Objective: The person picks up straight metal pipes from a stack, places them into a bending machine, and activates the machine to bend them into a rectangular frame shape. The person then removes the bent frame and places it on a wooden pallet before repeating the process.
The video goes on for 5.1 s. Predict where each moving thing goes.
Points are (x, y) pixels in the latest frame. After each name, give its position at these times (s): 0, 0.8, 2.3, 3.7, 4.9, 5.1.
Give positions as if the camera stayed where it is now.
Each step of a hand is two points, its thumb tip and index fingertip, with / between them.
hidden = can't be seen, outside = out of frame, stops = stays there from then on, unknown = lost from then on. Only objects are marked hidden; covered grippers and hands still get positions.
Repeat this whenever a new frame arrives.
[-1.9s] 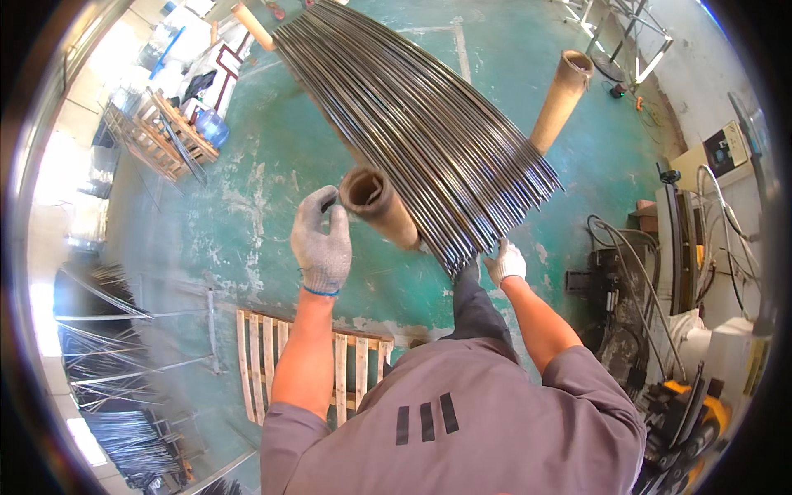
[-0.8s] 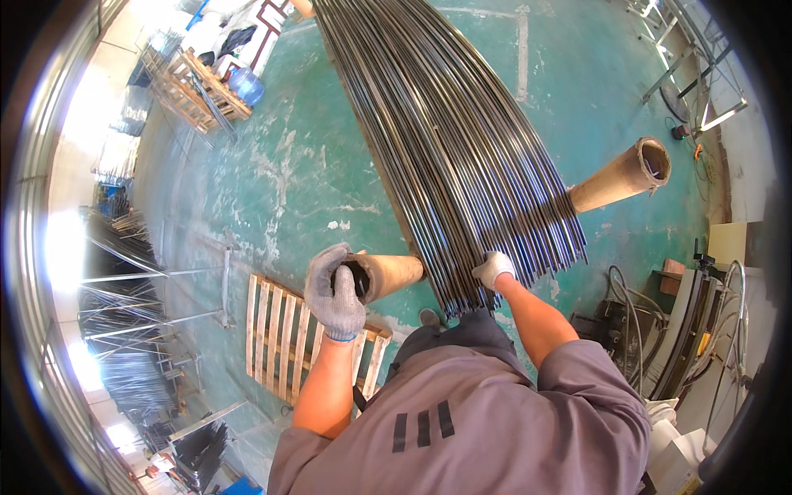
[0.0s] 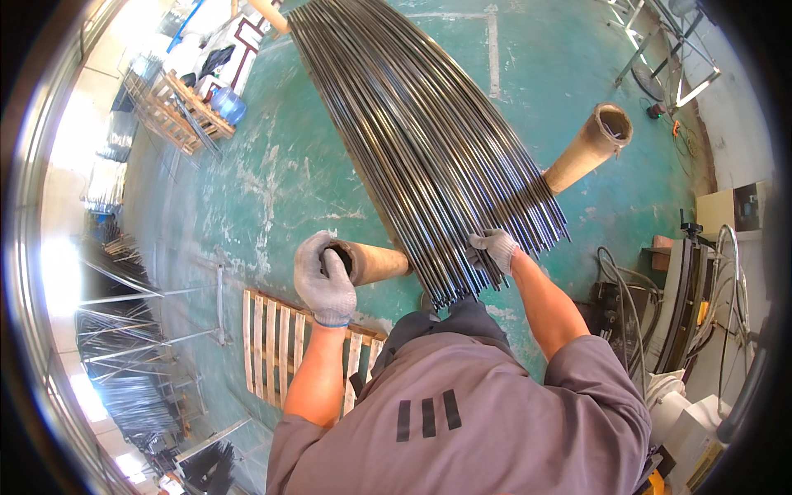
bundle of metal pipes: (423, 148) (429, 257) (622, 475) (632, 463) (624, 471) (633, 469)
left hand: (330, 255)/(330, 241) (429, 235)/(439, 244) (700, 373)/(698, 373) (696, 376)/(693, 379) (691, 394)/(688, 397) (677, 419)/(676, 419)
right hand: (471, 237)/(472, 243) (487, 417)/(497, 423) outside (603, 485)/(600, 484) (567, 492)/(565, 485) (576, 484)/(573, 477)

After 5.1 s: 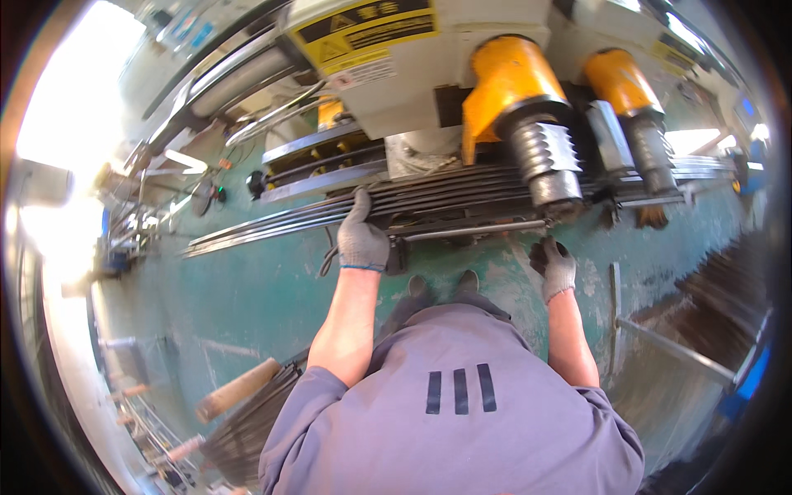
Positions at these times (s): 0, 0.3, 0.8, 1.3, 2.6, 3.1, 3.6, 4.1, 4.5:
bundle of metal pipes: (483, 188) (469, 190) (454, 189) (448, 194) (488, 182) (516, 179) stops
left hand: (358, 192)/(367, 182) (289, 219)/(307, 202) (181, 253)/(192, 245) (195, 247)/(203, 238) (195, 249)/(205, 240) (197, 264)/(212, 254) (374, 245)/(382, 236) (374, 236)/(380, 225) (347, 239)/(354, 242)
right hand: (552, 240)/(545, 244) (546, 263)/(542, 273) (512, 316)/(509, 324) (507, 301)/(504, 307) (496, 309)/(498, 312) (490, 307)/(493, 314) (538, 288)/(540, 291) (527, 322)/(526, 329) (521, 331)/(522, 337)

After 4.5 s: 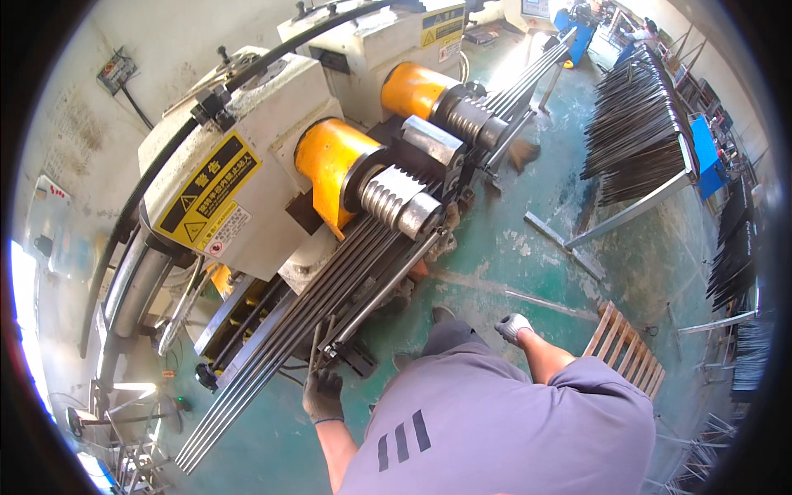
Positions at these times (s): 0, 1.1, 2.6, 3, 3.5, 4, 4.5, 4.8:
bundle of metal pipes: (384, 233) (439, 177) (429, 181) (427, 183) (427, 184) (427, 188) stops
left hand: (307, 376)/(314, 374) (89, 348)/(88, 299) outside outside outside (357, 6)/(331, 13) (351, 11)/(313, 24) (365, 0)/(320, 17)
right hand: (498, 326)/(502, 330) (462, 162)/(453, 158) (440, 145)/(440, 136) (439, 144)/(440, 134) (439, 145)/(435, 138) (438, 171)/(430, 172) (439, 167)/(432, 157) (439, 169)/(431, 158)

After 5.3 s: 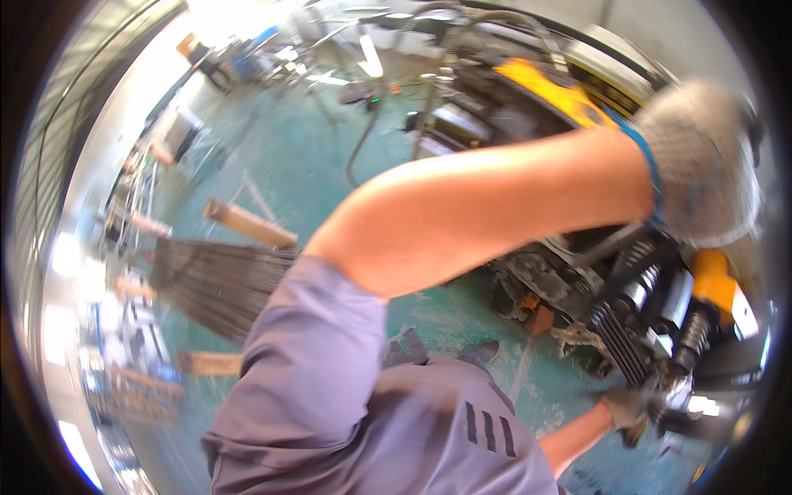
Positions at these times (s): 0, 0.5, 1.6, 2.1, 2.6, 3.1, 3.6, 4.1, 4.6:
bundle of metal pipes: (619, 346) (479, 356) (311, 346) (291, 307) stops
bundle of metal pipes: hidden hidden hidden hidden (252, 261) (230, 262) (230, 271) (289, 299) (283, 313)
left hand: (711, 205)/(705, 185) (261, 203)/(274, 189) (272, 362)/(274, 365) (275, 342)/(273, 343) (272, 327)/(271, 326) (282, 328)/(281, 327) (249, 283)/(258, 278) (314, 298)/(316, 300) (303, 318)/(305, 315)
right hand: (639, 378)/(656, 371) (585, 365)/(590, 359) (341, 311)/(355, 305) (293, 268)/(299, 257) (293, 269)/(298, 267) (264, 265)/(268, 271) (310, 307)/(324, 299) (449, 392)/(460, 386) (470, 403)/(489, 393)

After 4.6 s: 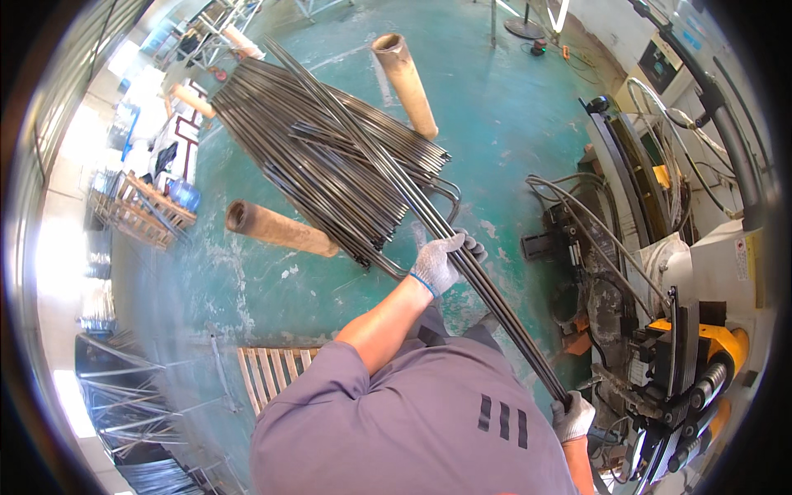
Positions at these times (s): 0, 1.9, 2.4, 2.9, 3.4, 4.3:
bundle of metal pipes: (427, 213) (346, 190) (453, 269) (629, 357) (666, 346) (675, 333)
left hand: (461, 237)/(463, 233) (338, 165)/(349, 169) (394, 154)/(400, 154) (651, 268)/(657, 262) (647, 158)/(649, 172) (675, 201)/(679, 216)
right hand: (549, 402)/(566, 401) (525, 355)/(541, 357) (577, 471)/(584, 471) (612, 443)/(617, 439) (660, 442)/(657, 434) (659, 391)/(654, 392)

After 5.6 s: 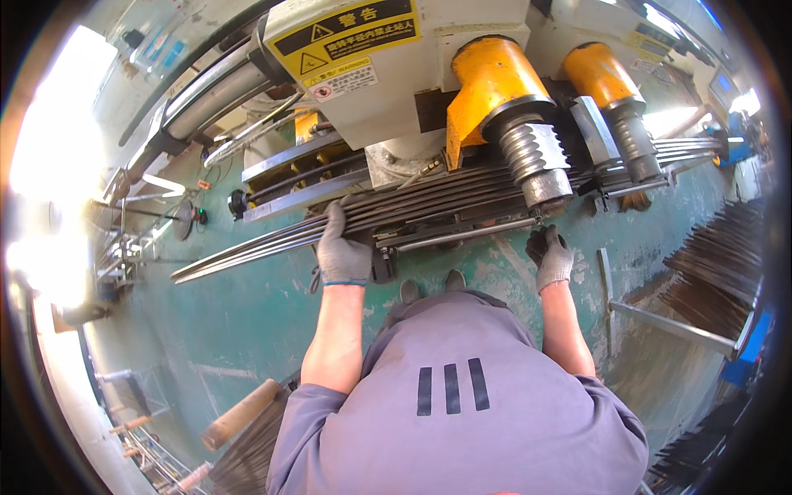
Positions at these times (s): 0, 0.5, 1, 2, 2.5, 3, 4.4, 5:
bundle of metal pipes: (476, 189) (445, 196) (458, 188) (498, 180) (504, 179) (504, 179) (561, 165) (572, 168)
left hand: (333, 207)/(342, 199) (263, 248)/(279, 228) (173, 277)/(183, 267) (182, 278)/(190, 268) (219, 295)/(235, 282) (365, 270)/(360, 255) (235, 229)/(258, 193) outside
right hand: (552, 227)/(543, 230) (546, 250)/(541, 252) (518, 294)/(517, 298) (497, 298)/(498, 302) (500, 286)/(502, 290) (532, 249)/(532, 255) (591, 191)/(592, 177) (601, 148)/(594, 138)

